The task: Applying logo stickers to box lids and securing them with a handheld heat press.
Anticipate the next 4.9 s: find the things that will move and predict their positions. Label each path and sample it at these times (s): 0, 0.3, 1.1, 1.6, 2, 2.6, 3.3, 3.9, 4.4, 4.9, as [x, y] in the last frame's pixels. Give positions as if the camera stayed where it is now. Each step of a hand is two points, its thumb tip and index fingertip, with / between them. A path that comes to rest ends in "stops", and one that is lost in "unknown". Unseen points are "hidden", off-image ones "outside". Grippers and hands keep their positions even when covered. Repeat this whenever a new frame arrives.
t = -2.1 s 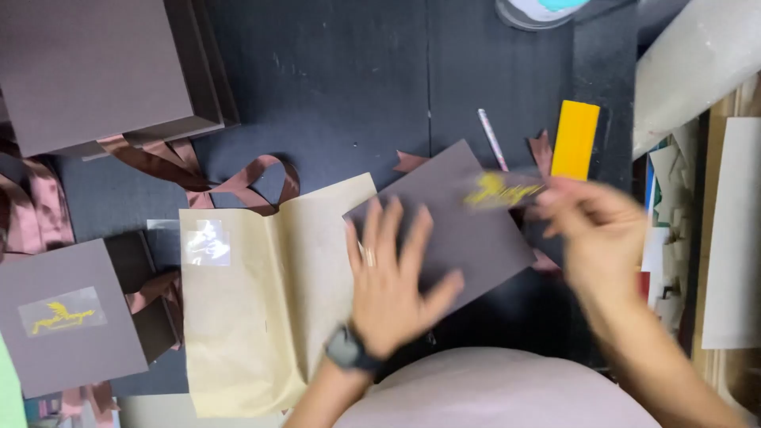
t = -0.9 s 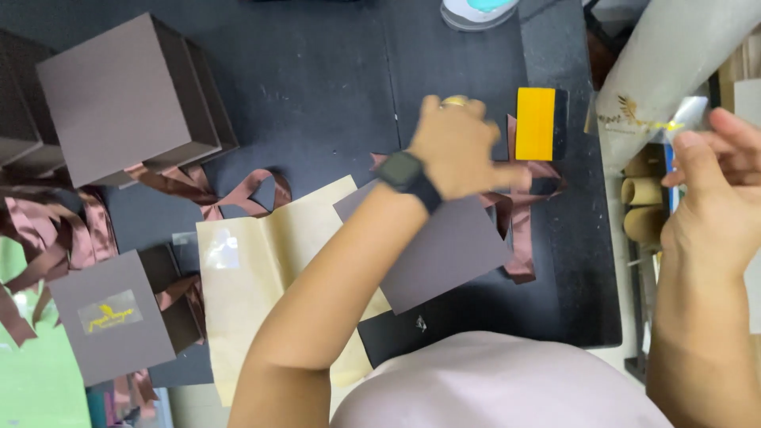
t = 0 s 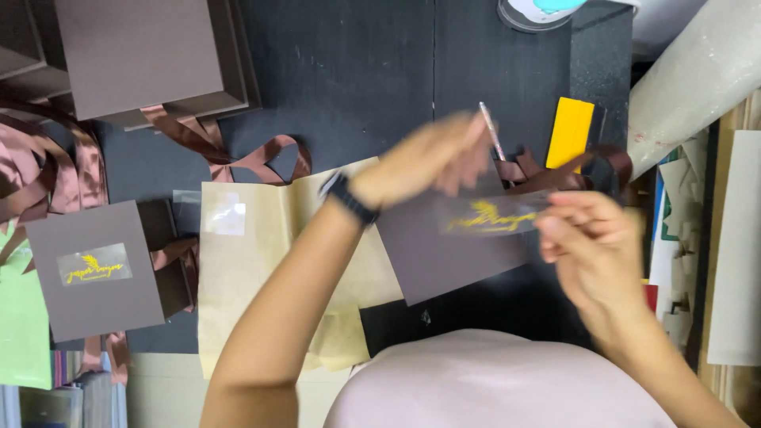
brown gift box with ribbon: [449, 232] [440, 213] stops
clear sticker with gold logo: [490, 218] [455, 219] [446, 218] [448, 217] [449, 218] [448, 216] [448, 203] [442, 197] [450, 194] [437, 195]
left hand: [481, 124]/[492, 137] [413, 223]/[417, 210] [407, 207]/[408, 204] [407, 207]/[408, 203] [406, 206]/[407, 202] [407, 206]/[408, 202] [410, 211]/[407, 205] [411, 213]/[407, 204] [417, 266]/[424, 232] [422, 282]/[416, 242]
right hand: [546, 221]/[556, 197] [491, 214]/[502, 202] [477, 207]/[498, 215] [472, 206]/[497, 215] [475, 205]/[498, 215] [476, 206]/[499, 211] [481, 207]/[505, 209] [480, 210]/[504, 204] [420, 272]/[422, 228] [441, 263]/[460, 204]

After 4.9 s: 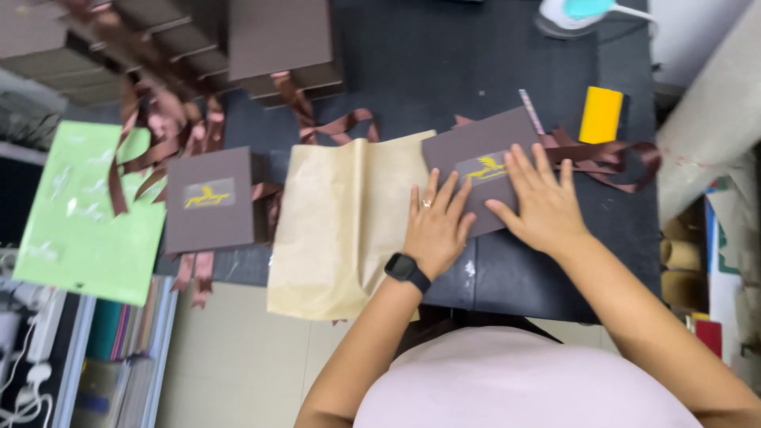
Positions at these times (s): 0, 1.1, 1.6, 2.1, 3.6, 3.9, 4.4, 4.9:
tan protective sheet: [351, 226] [393, 210] [467, 209] [437, 213] [171, 339] [284, 324] [464, 251] [559, 326]
left hand: [473, 216]/[469, 184] [445, 279]/[443, 280] [576, 299]/[569, 284] [516, 208]/[489, 170] [251, 358]/[253, 345] [332, 401]/[337, 394] [384, 359]/[346, 306] [530, 352]/[523, 364]
right hand: [489, 205]/[507, 158] [503, 134]/[489, 123] [528, 177]/[542, 127] [536, 181]/[541, 150] [407, 267]/[416, 300] [361, 259]/[347, 262] [478, 274]/[448, 266] [693, 370]/[704, 351]

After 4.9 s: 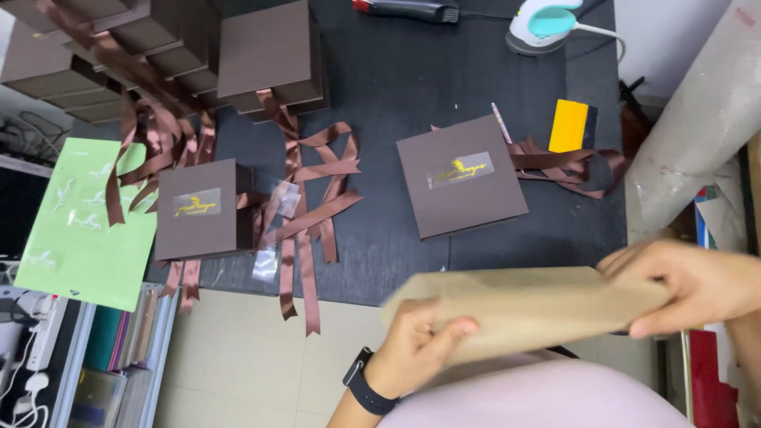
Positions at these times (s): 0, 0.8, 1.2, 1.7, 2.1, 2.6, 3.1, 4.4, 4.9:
tan protective sheet: [523, 311] [485, 208] [482, 207] [494, 201] [484, 198] [481, 210] [475, 213] [474, 220] [475, 223]
white and teal mini heat press: [543, 24] [543, 24] [543, 24] [545, 15] [544, 18] [485, 145] [474, 140] [464, 145] [469, 139]
left hand: [474, 323]/[470, 337] [428, 179]/[423, 171] [437, 190]/[414, 160] [441, 193]/[417, 161] [437, 190]/[414, 155] [443, 193]/[412, 158] stops
right hand: [624, 336]/[641, 322] [517, 146]/[536, 129] [433, 197]/[434, 158] outside [519, 13]/outside [451, 147]/[462, 127] [434, 144]/[453, 127] [428, 158]/[443, 137] [433, 152]/[448, 130]

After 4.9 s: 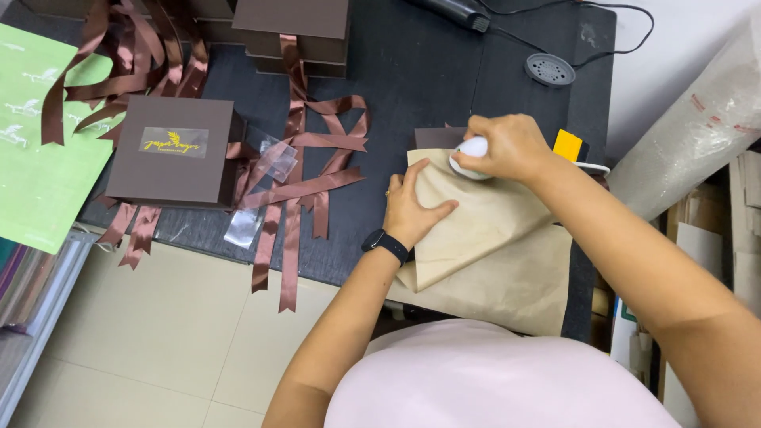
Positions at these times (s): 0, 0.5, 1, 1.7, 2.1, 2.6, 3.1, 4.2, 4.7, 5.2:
white and teal mini heat press: [476, 156] [514, 159] [476, 165] [474, 153] [489, 158] [512, 155] [469, 166] [509, 143] [468, 163] [478, 156]
right hand: [454, 159]/[472, 141] [496, 157]/[513, 140] [454, 168]/[470, 150] [453, 157]/[472, 142] [468, 160]/[487, 144] [491, 155]/[509, 139] [447, 169]/[465, 151] [489, 142]/[508, 128] [445, 166]/[464, 150] [451, 161]/[470, 145]

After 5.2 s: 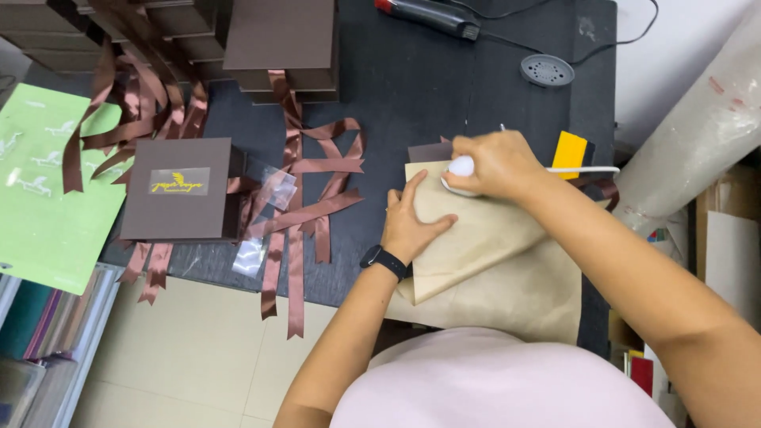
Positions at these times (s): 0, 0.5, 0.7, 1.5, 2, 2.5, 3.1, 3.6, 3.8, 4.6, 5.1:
brown gift box with ribbon: [433, 153] [433, 153] [433, 153] [433, 153] [433, 153] [433, 153] [433, 153] [433, 153] [433, 153] [472, 203] [434, 138]
tan protective sheet: [487, 246] [488, 243] [490, 246] [487, 242] [487, 242] [486, 242] [489, 245] [497, 239] [500, 231] [520, 287] [495, 258]
white and teal mini heat press: [466, 174] [494, 171] [513, 165] [512, 173] [477, 179] [496, 157] [494, 179] [570, 76] [559, 63] stops
left hand: [455, 220]/[423, 172] [454, 220]/[422, 171] [457, 221]/[423, 173] [454, 218]/[419, 169] [455, 219]/[420, 170] [456, 218]/[420, 169] [458, 219]/[422, 167] [435, 217]/[418, 175] [433, 247]/[418, 204] [477, 287]/[474, 284] [441, 242]/[442, 235]
right hand: [442, 178]/[461, 160] [473, 175]/[492, 158] [489, 166]/[511, 152] [494, 176]/[512, 161] [454, 178]/[475, 166] [476, 154]/[496, 143] [473, 181]/[494, 168] [549, 67]/[577, 58] [539, 61]/[562, 46] [491, 170]/[499, 161] [465, 83]/[466, 74]

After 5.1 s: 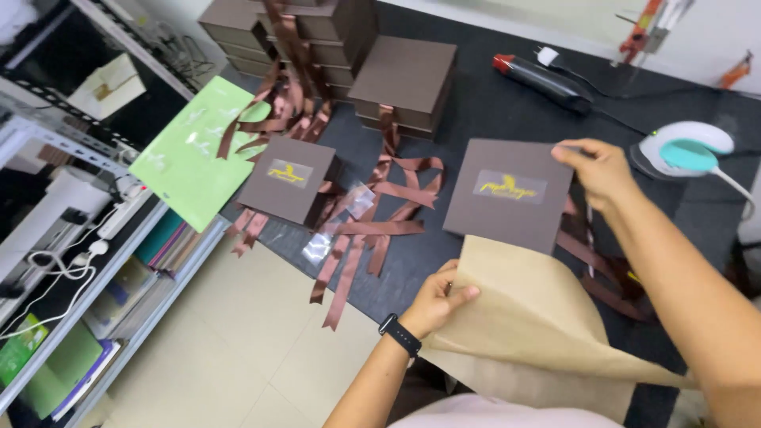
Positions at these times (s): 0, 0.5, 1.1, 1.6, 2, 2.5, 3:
brown gift box with ribbon: [509, 194] [517, 128] [509, 133] stops
tan protective sheet: [529, 327] [458, 281] [419, 254] stops
brown gift box with ribbon: [404, 77] [404, 77] [404, 80] [479, 109] [498, 198] [522, 305] [507, 301]
left hand: [477, 290]/[481, 284] [369, 226]/[359, 220] [361, 123]/[343, 101] [395, 169]/[382, 138] [491, 320]/[497, 289] [539, 258]/[533, 246] [488, 204]/[494, 230]
right hand: [553, 152]/[558, 143] [558, 83]/[562, 83] [427, 97]/[450, 117] [532, 110]/[544, 123] unknown

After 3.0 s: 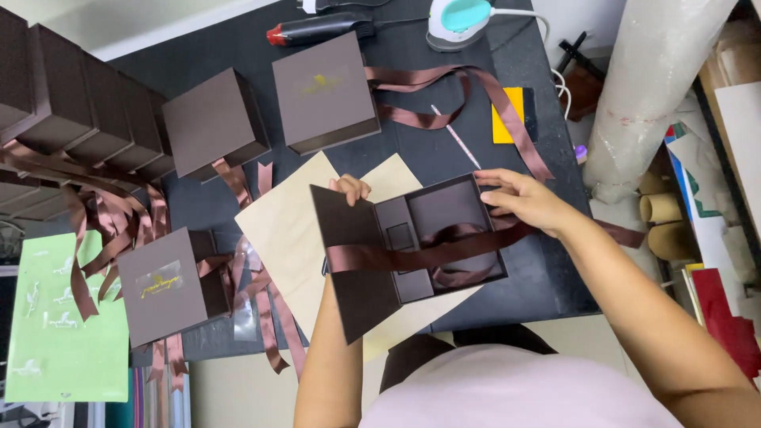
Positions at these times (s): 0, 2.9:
left hand: [346, 175]/[371, 192] [85, 298]/[92, 306]
right hand: [484, 198]/[476, 175] [434, 246]/[431, 219]

